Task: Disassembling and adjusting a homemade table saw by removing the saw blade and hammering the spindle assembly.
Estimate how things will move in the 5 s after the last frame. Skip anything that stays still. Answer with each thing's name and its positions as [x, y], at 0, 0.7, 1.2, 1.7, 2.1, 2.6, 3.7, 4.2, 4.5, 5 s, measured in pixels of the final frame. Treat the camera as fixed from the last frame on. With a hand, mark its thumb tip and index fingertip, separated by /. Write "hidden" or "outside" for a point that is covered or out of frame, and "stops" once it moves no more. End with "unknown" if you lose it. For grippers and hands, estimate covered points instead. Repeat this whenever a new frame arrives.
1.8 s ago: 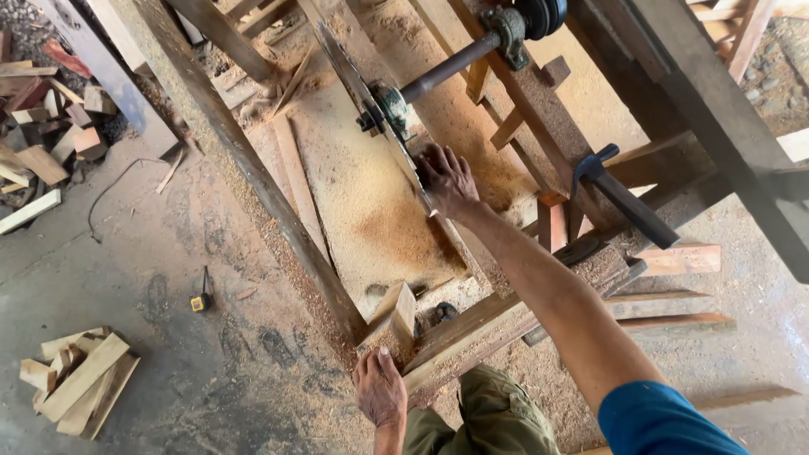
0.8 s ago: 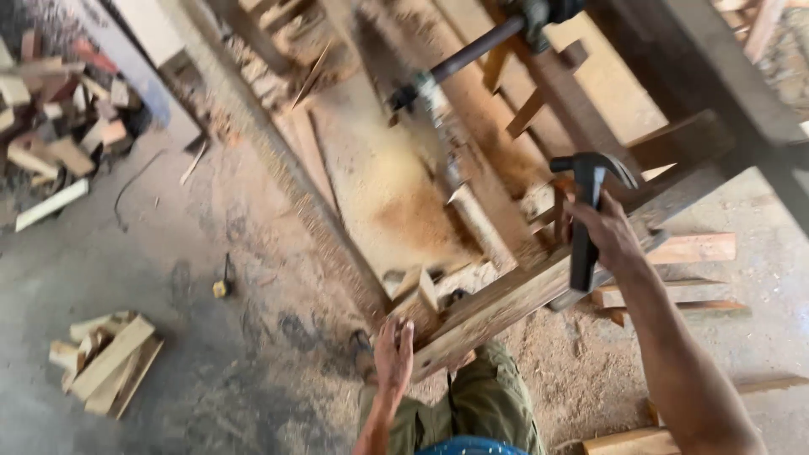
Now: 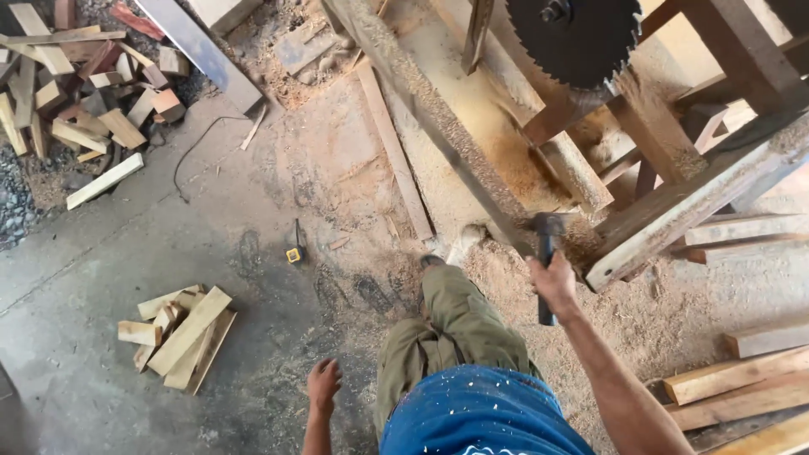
claw hammer with black handle: [547, 259] [495, 247] [522, 201] [570, 53] [574, 56] [579, 56] [531, 92] [608, 228] [638, 238] [636, 238]
left hand: [337, 359]/[334, 356] [341, 186]/[339, 184] outside outside outside outside outside [552, 11]/[553, 27] [554, 49]/[554, 59] [547, 17]/[557, 37]
right hand: [528, 257]/[539, 255] [475, 247]/[490, 255] [495, 211]/[508, 215] [543, 70]/[568, 71] [545, 71]/[552, 84] [550, 71]/[547, 78] [513, 99]/[504, 106] [569, 238]/[575, 241] [607, 248]/[638, 260] [593, 241]/[648, 253]

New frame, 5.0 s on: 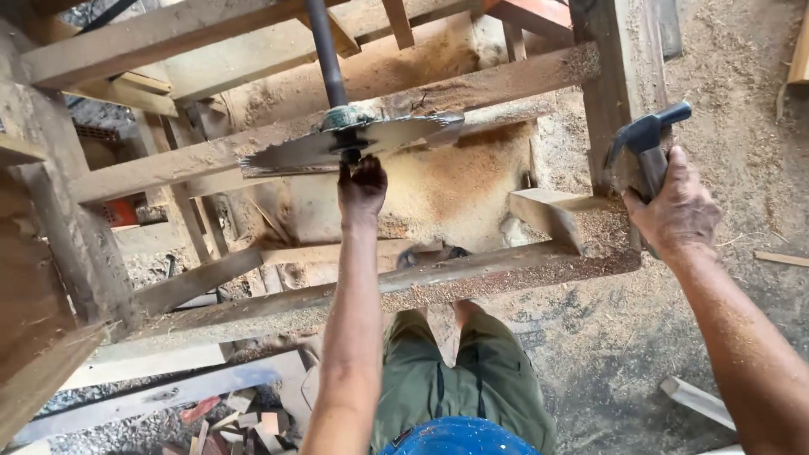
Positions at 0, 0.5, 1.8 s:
dark metal arbor nut: [351, 157] [348, 155] [345, 174]
left hand: [350, 166]/[372, 160] [337, 165]/[354, 158] [337, 186]/[356, 188]
right hand: [627, 201]/[677, 150] [628, 213]/[676, 167] unknown

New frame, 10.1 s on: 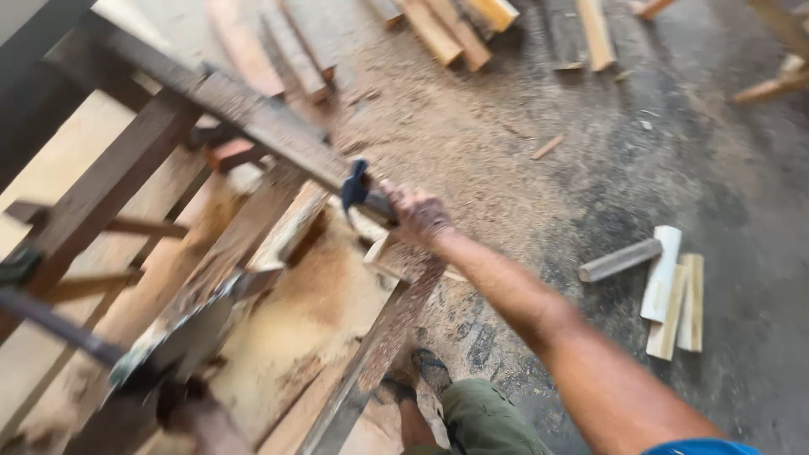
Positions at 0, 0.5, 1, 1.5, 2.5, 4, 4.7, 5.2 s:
claw hammer with black handle: [373, 201] [374, 200] [375, 192] [374, 189] [376, 188] [378, 186] [378, 183] [372, 179]
dark metal arbor nut: hidden [188, 382] [176, 388] [184, 383] [175, 391] [285, 383] [338, 414] [328, 418]
right hand: [385, 232]/[383, 183] [384, 228]/[376, 181] [388, 220]/[381, 172] [387, 217]/[380, 171] [388, 217]/[381, 170] [390, 207]/[382, 162] [390, 207]/[380, 163] [385, 211]/[374, 162]

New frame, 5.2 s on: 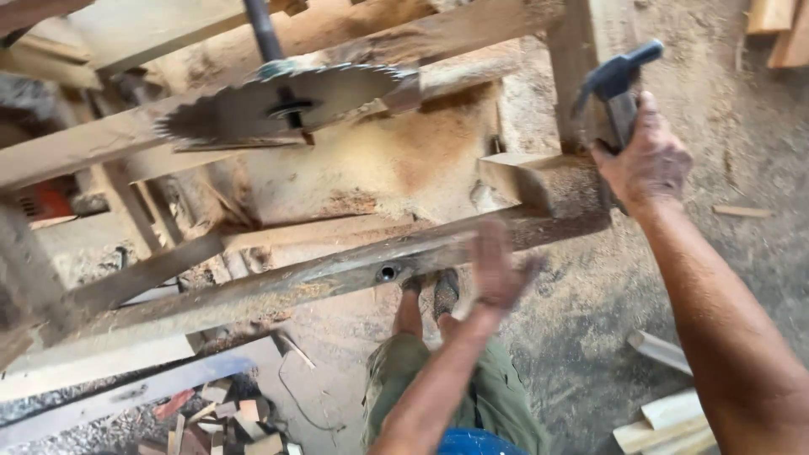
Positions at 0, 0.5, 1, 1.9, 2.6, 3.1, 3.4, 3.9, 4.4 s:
circular saw blade: [288, 105] [288, 105] [288, 105] [288, 105] [286, 112] [288, 118] [294, 133] [278, 228] [197, 403]
round metal flange washer: [291, 109] [291, 109] [289, 120] [473, 246] [467, 257] stops
left hand: [528, 260]/[486, 224] [310, 168]/[333, 176] [280, 131]/[296, 117] [479, 275]/[480, 235] [261, 106]/[243, 85] [261, 119]/[258, 126] [261, 142]/[264, 144] [256, 249]/[253, 255] outside
right hand: [594, 150]/[646, 94] [593, 152]/[648, 98] [600, 151]/[651, 106] [590, 151]/[644, 95] [591, 154]/[643, 104] [593, 151]/[638, 108] [592, 150]/[643, 104] [595, 148]/[647, 97] [590, 143]/[652, 88]

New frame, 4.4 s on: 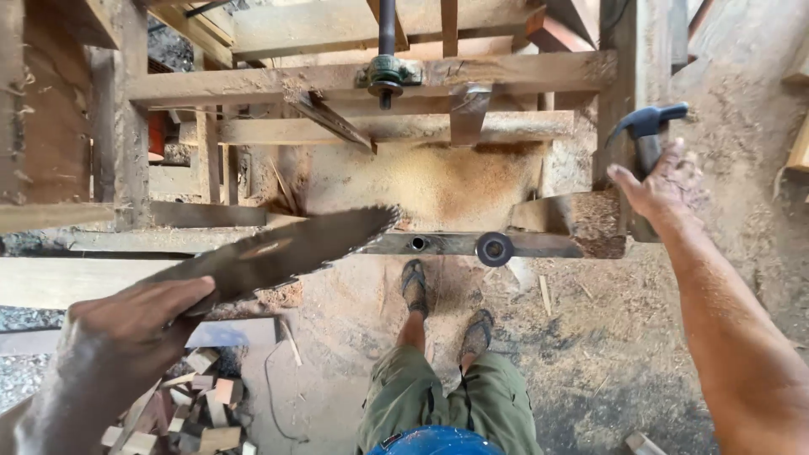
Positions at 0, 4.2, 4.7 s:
claw hammer with black handle: [648, 152] [682, 164] [682, 164]
left hand: [205, 305]/[213, 278] [461, 247]/[458, 243] [488, 287]/[483, 283]

